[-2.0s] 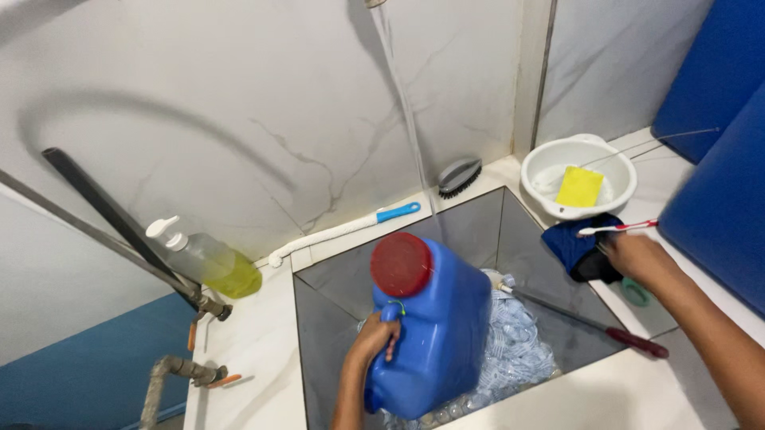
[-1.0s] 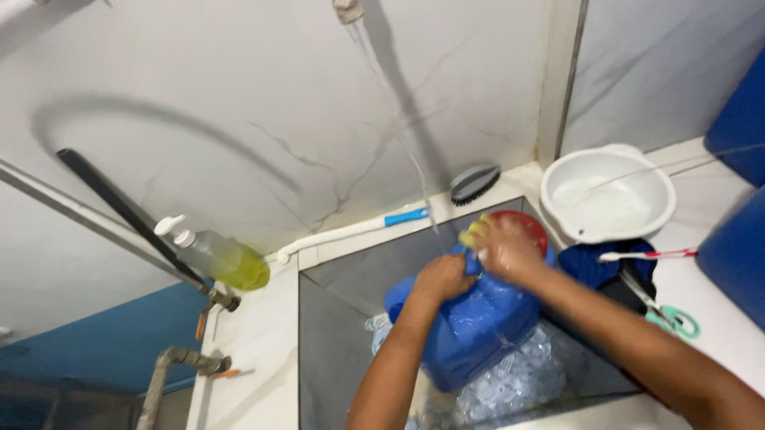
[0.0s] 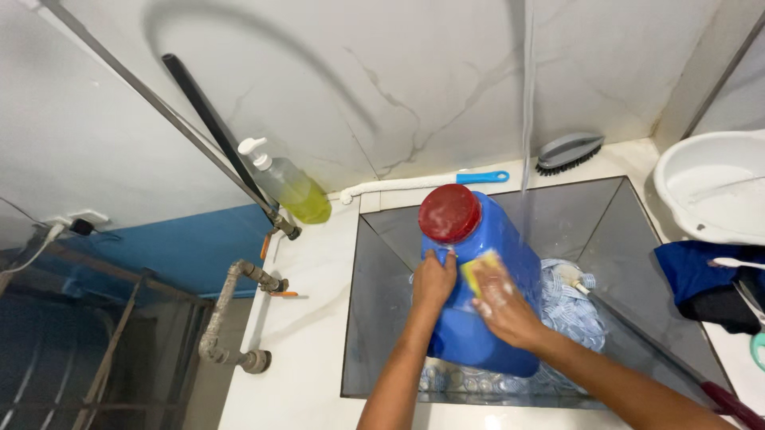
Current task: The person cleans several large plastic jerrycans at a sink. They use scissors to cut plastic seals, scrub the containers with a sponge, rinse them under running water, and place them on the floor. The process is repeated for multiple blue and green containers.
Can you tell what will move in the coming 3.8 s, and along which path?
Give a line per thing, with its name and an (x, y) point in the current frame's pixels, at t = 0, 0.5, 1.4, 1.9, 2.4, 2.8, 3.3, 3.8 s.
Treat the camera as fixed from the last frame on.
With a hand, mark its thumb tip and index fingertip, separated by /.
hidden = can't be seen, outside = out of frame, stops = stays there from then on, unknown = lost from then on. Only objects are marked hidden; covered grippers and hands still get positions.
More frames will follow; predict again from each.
blue plastic jerrycan: (484, 287) (461, 280) (456, 286) (464, 297) (476, 292) (463, 291) (471, 292) (480, 295)
red screw cap: (449, 214) (403, 217) (404, 225) (421, 226) (469, 300) (398, 330) (406, 327) (398, 331)
yellow sponge: (482, 271) (417, 313) (459, 210) (446, 210) (474, 237) (472, 228) (451, 215) (527, 251)
left hand: (454, 250)/(436, 254) (408, 247)/(395, 256) (409, 258)/(399, 267) (413, 259)/(409, 269) (431, 243)/(425, 235) (418, 257)/(408, 247) (443, 254)/(433, 245) (440, 258)/(429, 252)
right hand: (473, 297)/(474, 265) (431, 323)/(424, 317) (469, 235)/(473, 223) (452, 234)/(454, 216) (493, 247)/(485, 244) (455, 249)/(459, 237) (460, 210)/(463, 214) (510, 242)/(518, 234)

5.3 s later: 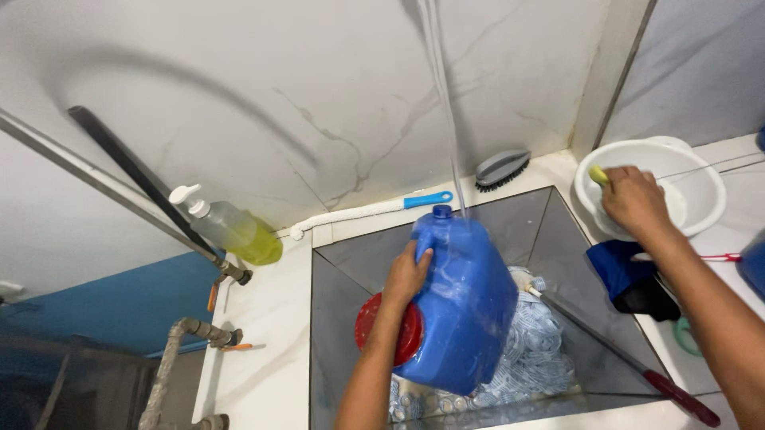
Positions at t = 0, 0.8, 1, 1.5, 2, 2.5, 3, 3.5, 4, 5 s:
blue plastic jerrycan: (454, 305) (470, 316) (471, 307) (469, 318) (463, 324) (479, 331) (495, 333) (492, 330) (469, 339) (478, 332)
red screw cap: (388, 328) (393, 342) (460, 347) (465, 239) (442, 260) (520, 273) (550, 312) (538, 304) (489, 363) (429, 226)
yellow sponge: (600, 177) (625, 205) stops
left hand: (429, 252)/(416, 245) (451, 268)/(439, 245) (449, 245)/(431, 228) (450, 277)/(430, 273) (429, 285)/(415, 275) (482, 292)/(473, 281) (490, 299)/(482, 286) (486, 291)/(477, 280) (440, 301)/(443, 291) (502, 262)/(494, 260)
right hand: (595, 189)/(595, 170) (462, 205)/(466, 215) (456, 199)/(451, 208) (452, 195)/(449, 206) (455, 188)/(449, 201) (482, 240)/(508, 214) (501, 267)/(511, 245) (494, 273)/(503, 252) (525, 358)/(461, 326) (465, 190)/(462, 192)

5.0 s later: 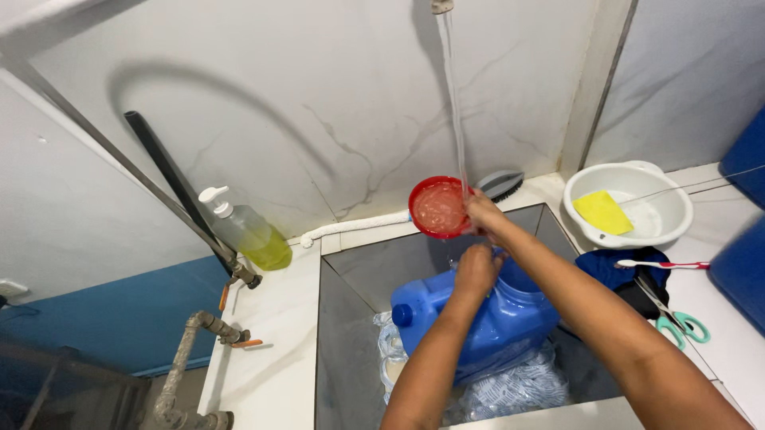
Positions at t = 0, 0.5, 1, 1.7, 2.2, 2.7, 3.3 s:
blue plastic jerrycan: (478, 320) (487, 316) (464, 310) (454, 306) (466, 303) (474, 298) (396, 300)
red screw cap: (441, 207) (433, 200) (472, 235) (688, 300) (688, 300) (688, 300) hidden
left hand: (499, 256)/(492, 254) (478, 231)/(473, 226) (433, 241)/(425, 263) (439, 265)/(425, 262) (446, 265)/(430, 259) (459, 278)/(448, 266) (367, 321)/(355, 311)
right hand: (466, 192)/(463, 195) (452, 199)/(446, 192) (488, 214)/(475, 211) (511, 217)/(509, 222) (460, 193)/(453, 209) (464, 196)/(462, 206) (455, 235)/(450, 238)

